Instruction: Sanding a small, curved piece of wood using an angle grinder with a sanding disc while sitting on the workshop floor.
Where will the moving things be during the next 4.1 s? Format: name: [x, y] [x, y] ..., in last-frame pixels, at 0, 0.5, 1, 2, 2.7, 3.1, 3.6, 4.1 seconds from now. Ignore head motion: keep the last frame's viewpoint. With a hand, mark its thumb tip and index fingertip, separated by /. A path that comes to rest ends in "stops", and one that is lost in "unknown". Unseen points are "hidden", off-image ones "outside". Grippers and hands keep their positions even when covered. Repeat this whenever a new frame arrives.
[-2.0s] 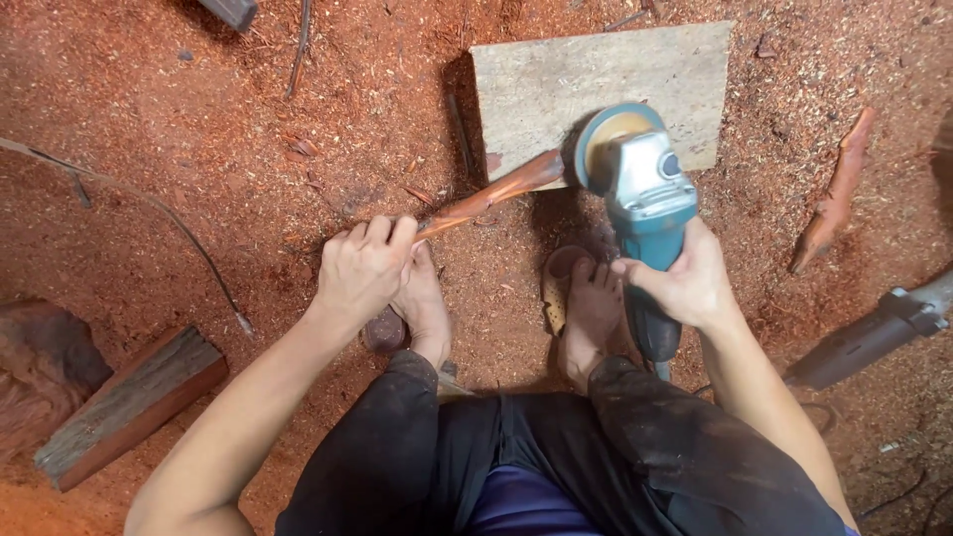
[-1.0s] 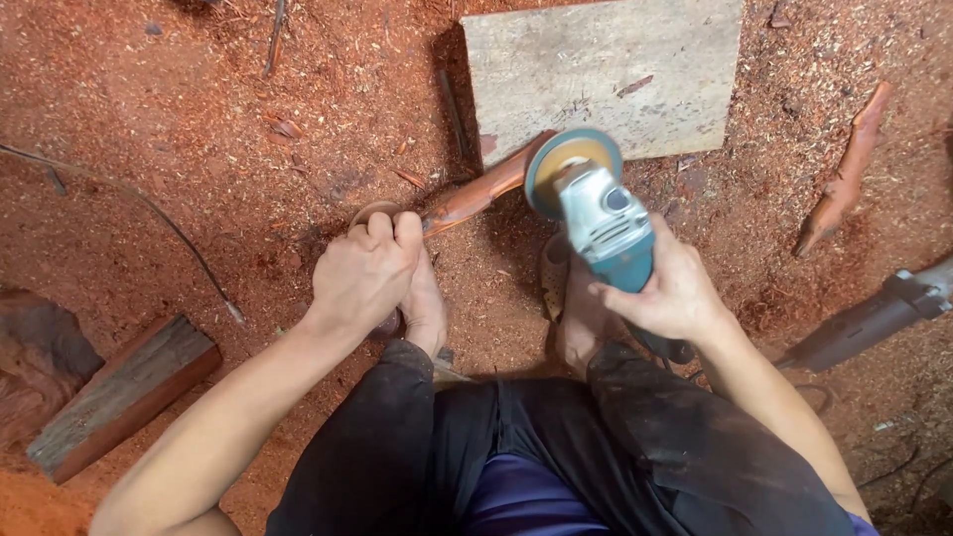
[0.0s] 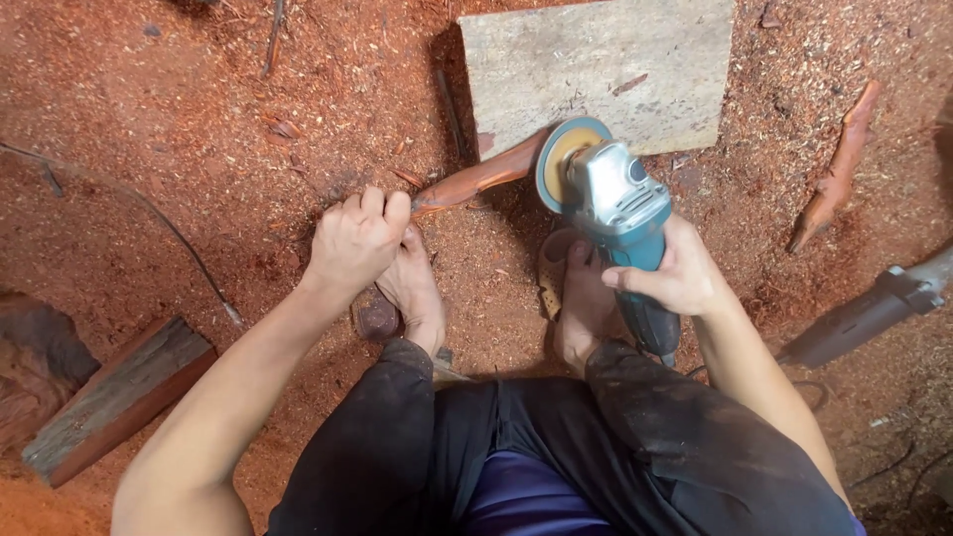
teal angle grinder with sanding disc: [624, 226] [626, 232] [623, 228] [618, 224] [628, 226] [648, 230] [634, 234] [646, 234]
left hand: [393, 207]/[388, 204] [418, 207]/[386, 193] [419, 202]/[384, 193] [420, 213]/[387, 207] [413, 218]/[384, 211] [409, 219]/[377, 216] [390, 211]/[379, 210] [390, 204]/[385, 205]
right hand: [604, 283]/[615, 231] [607, 286]/[618, 235] [606, 285]/[618, 229] [597, 281]/[614, 203] [620, 276]/[624, 220] [632, 295]/[644, 236] [621, 285]/[633, 217] [613, 285]/[655, 221]

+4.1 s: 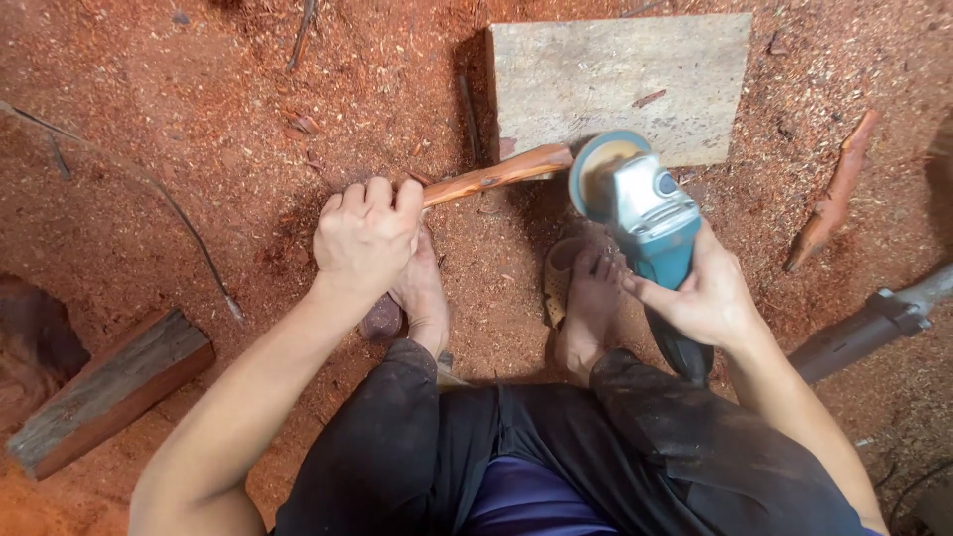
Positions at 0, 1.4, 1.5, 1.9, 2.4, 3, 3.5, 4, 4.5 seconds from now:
teal angle grinder with sanding disc: [655, 238] [639, 248] [660, 245] [652, 223] [641, 209] [643, 217] [642, 217] [625, 224] [652, 217]
curved reddish wood piece: [479, 179] [476, 174] [481, 166] [475, 161] [473, 159] [470, 162] [468, 164] [475, 173] [479, 167]
left hand: [402, 198]/[397, 198] [412, 191]/[407, 166] [417, 187]/[410, 160] [425, 189]/[408, 160] [425, 186]/[410, 160] [423, 183]/[414, 154] [421, 182]/[415, 133] [428, 202]/[418, 156] [427, 196]/[416, 159]
right hand: [622, 287]/[664, 226] [619, 290]/[652, 236] [628, 296]/[667, 241] [615, 267]/[659, 209] [611, 258]/[649, 198] [619, 262]/[638, 209] [617, 266]/[656, 208] [604, 271]/[639, 210] [619, 259]/[669, 202]

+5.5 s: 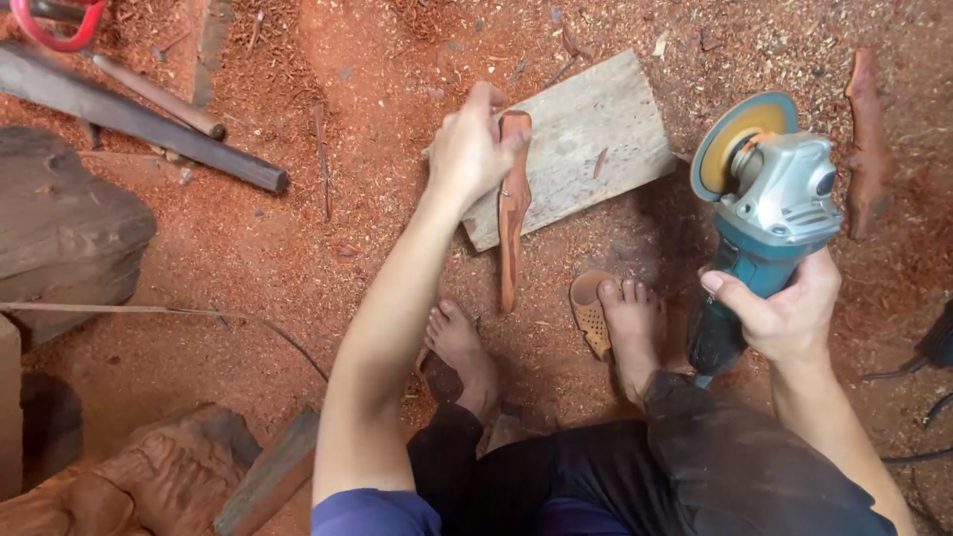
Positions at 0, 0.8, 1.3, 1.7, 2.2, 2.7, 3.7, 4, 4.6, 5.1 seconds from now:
teal angle grinder with sanding disc: [762, 231] [706, 233] [745, 248] [733, 232] [613, 242] [532, 247] [593, 231] [537, 249] [539, 251] [545, 250]
curved reddish wood piece: [514, 203] [511, 213] [511, 213] [491, 223] [411, 220] [390, 244] [429, 228] [424, 245] [423, 246] [436, 247]
left hand: [521, 124]/[498, 98] [429, 321]/[435, 337] [432, 306]/[442, 316] [493, 164]/[478, 126] [369, 221]/[342, 181] [381, 261]/[353, 228] [393, 279]/[370, 248] [398, 272]/[380, 247] [408, 284]/[395, 250] [419, 297]/[417, 260]
right hand: [719, 281]/[755, 231] [675, 284]/[726, 211] [700, 300]/[744, 248] [715, 290]/[709, 209] [594, 309]/[605, 240] [512, 309]/[528, 246] [570, 301]/[585, 240] [512, 309]/[530, 245] [519, 309]/[539, 236] [526, 309]/[547, 239]

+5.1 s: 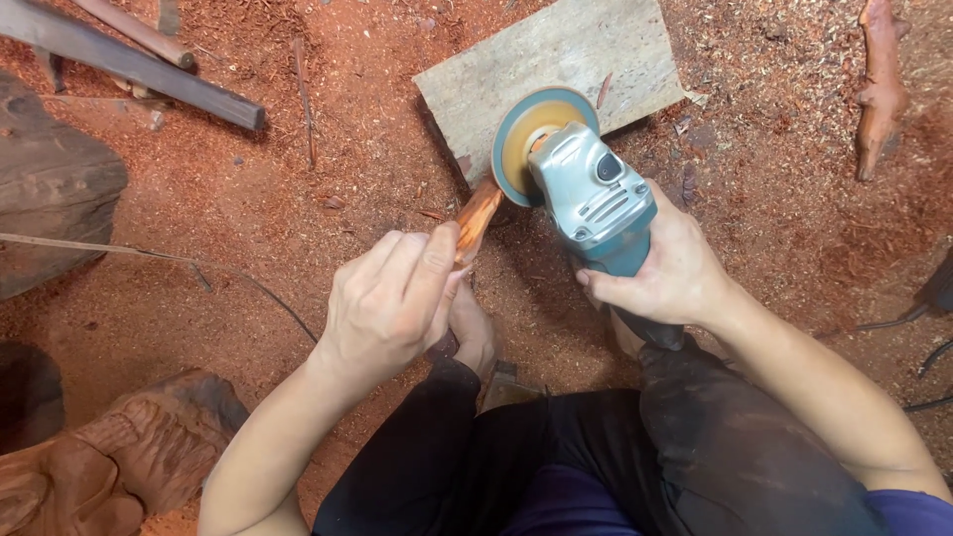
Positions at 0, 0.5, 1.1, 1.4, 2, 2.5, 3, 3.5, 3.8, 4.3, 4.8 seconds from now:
teal angle grinder with sanding disc: [600, 211] [596, 223] [597, 217] [600, 217] [602, 220] [606, 231] [607, 231] [606, 230] [601, 223] [591, 217] [571, 194]
curved reddish wood piece: [482, 204] [477, 202] [480, 203] [479, 202] [481, 201] [481, 204] [484, 205] [488, 206] [489, 209] [478, 198] [460, 190]
left hand: [461, 264]/[460, 220] [450, 253]/[446, 208] [453, 258]/[451, 216] [452, 259]/[452, 215] [456, 263]/[456, 219] [459, 267]/[458, 223] [451, 269]/[458, 235] [448, 274]/[464, 246] [460, 274]/[461, 234] [449, 250]/[438, 210] [416, 237]/[401, 210]
right hand: [573, 278]/[602, 198] [577, 292]/[597, 213] [575, 283]/[597, 204] [585, 289]/[590, 221] [590, 290]/[606, 212] [598, 303]/[591, 229] [602, 304]/[598, 220] [601, 299]/[607, 221] [594, 292]/[602, 212] [586, 280]/[596, 205] [561, 259]/[575, 183]

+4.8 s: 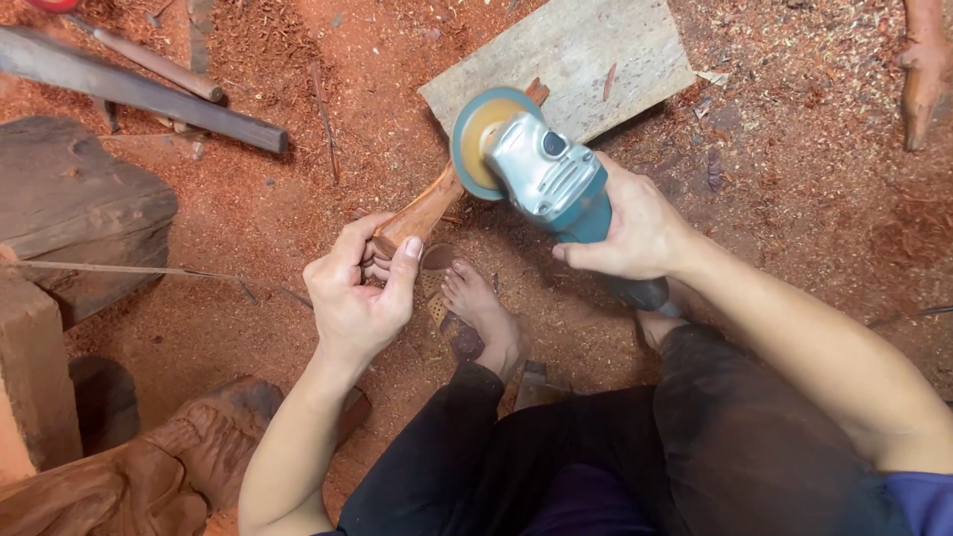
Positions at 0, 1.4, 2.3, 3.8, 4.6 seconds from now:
teal angle grinder with sanding disc: [560, 188] [673, 166] [790, 236] [890, 203] [590, 216]
curved reddish wood piece: [444, 191] [501, 142] [515, 130] [472, 105] [504, 213]
left hand: [408, 238]/[393, 213] [439, 192]/[434, 201] [653, 363]/[657, 362] [412, 125]/[403, 123] [500, 266]/[489, 267]
right hand: [554, 252]/[565, 177] [641, 232]/[656, 164] [778, 279]/[770, 200] [853, 253]/[907, 157] [597, 272]/[609, 197]

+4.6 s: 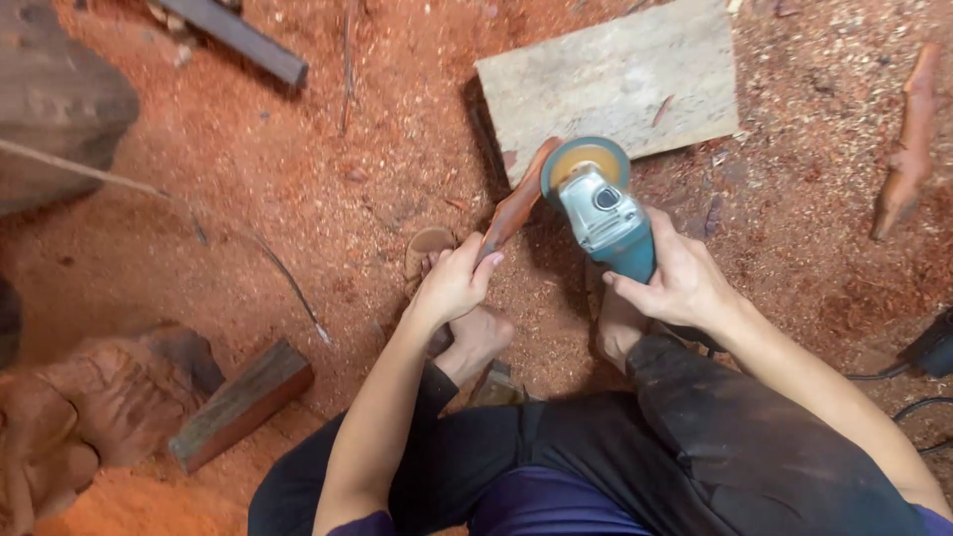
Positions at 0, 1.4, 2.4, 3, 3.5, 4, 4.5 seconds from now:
teal angle grinder with sanding disc: [610, 228] [614, 216] [597, 214] [612, 204] [597, 198] [585, 211] [593, 206]
curved reddish wood piece: [514, 208] [493, 211] [498, 204] [498, 200] [496, 201] [490, 206] [491, 194]
left hand: [501, 261]/[487, 260] [474, 249]/[450, 268] [484, 247]/[468, 270] [471, 242]/[458, 277] [472, 237]/[460, 276] [475, 238]/[471, 270] [473, 229]/[464, 254]
right hand: [609, 283]/[631, 213] [600, 269]/[623, 204] [595, 268]/[618, 205] [599, 253]/[627, 195] [598, 258]/[620, 194] [596, 267]/[610, 205] [600, 262]/[615, 200]

